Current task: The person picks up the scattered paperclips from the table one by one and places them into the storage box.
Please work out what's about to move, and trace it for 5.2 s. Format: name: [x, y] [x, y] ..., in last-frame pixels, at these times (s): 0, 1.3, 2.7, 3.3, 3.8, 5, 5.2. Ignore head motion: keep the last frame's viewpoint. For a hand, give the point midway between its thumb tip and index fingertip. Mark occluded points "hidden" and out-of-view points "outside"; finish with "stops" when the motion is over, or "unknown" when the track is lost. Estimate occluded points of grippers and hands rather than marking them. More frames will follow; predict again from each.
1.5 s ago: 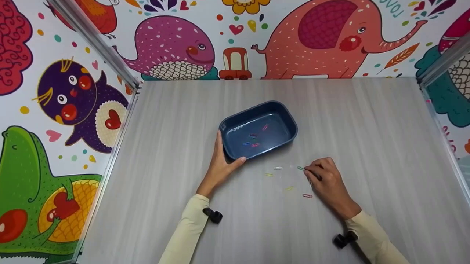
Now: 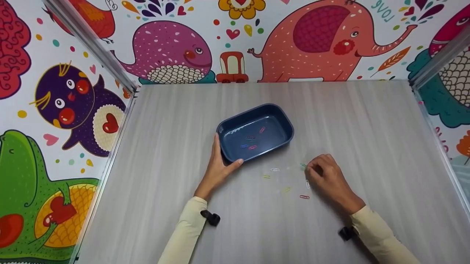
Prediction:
green paperclip: [303, 166] [301, 151] [289, 145] [282, 145] [275, 146] [264, 144] [262, 143]
right hand: [308, 172] [306, 158] [293, 150] [285, 149] [278, 148] [268, 144] [266, 144]

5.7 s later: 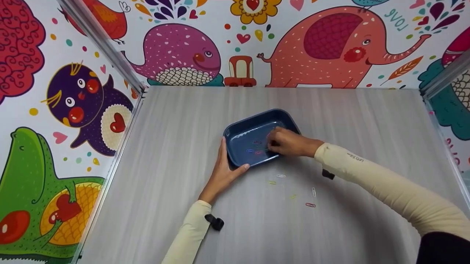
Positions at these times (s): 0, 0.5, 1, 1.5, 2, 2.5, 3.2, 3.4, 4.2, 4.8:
right hand: [269, 151] [268, 150] [273, 153] [276, 164] [279, 173] [281, 179] stops

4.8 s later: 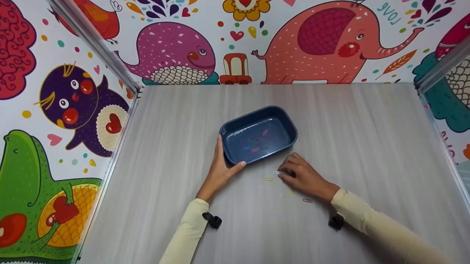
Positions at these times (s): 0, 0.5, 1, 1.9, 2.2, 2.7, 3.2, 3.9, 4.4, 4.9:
white paperclip: [279, 172] [279, 172] [276, 174] [278, 167] [275, 166] [269, 162] [266, 153] [262, 148] [259, 144] [257, 139]
right hand: [278, 178] [278, 177] [279, 178] [281, 171] [279, 170] [272, 166] [270, 157] [265, 150] [262, 146] [260, 141]

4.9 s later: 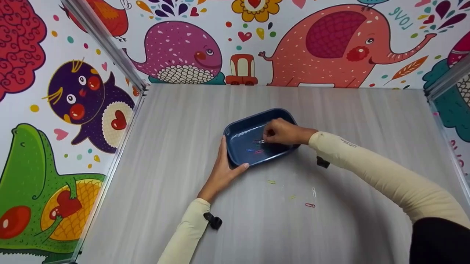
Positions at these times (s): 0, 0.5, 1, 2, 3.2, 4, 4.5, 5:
white paperclip: [261, 142] [262, 135] [258, 134] [253, 136] stops
right hand: [264, 143] [265, 137] [261, 137] [255, 140] [269, 154] [274, 167] [276, 175] [277, 181]

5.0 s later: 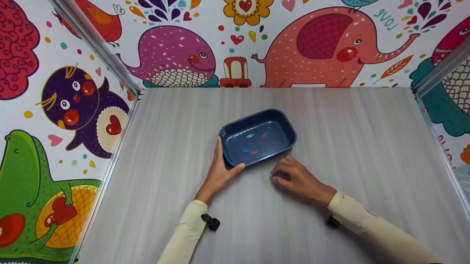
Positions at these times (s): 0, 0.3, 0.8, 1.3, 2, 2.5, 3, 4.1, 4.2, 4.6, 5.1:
yellow paperclip: [268, 182] [268, 182] [268, 182] [268, 182] [268, 181] [267, 182] [268, 183] [270, 184] [271, 183] [274, 181] [280, 172]
right hand: [273, 180] [273, 183] [272, 188] [272, 188] [271, 185] [271, 186] [274, 186] [275, 186] [276, 186] [280, 184] [285, 176]

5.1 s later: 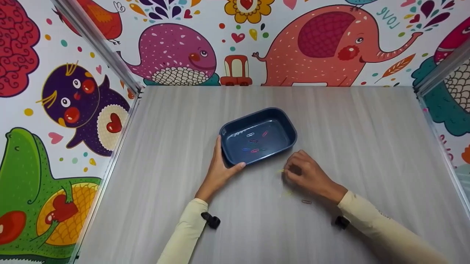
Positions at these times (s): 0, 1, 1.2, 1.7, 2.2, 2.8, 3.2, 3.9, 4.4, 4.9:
yellow paperclip: [281, 171] [283, 160] [282, 157] [278, 154] [274, 150] [270, 147] [269, 144] [267, 140] stops
right hand: [286, 174] [287, 163] [286, 161] [282, 158] [278, 153] [274, 150] [273, 147] [270, 142] stops

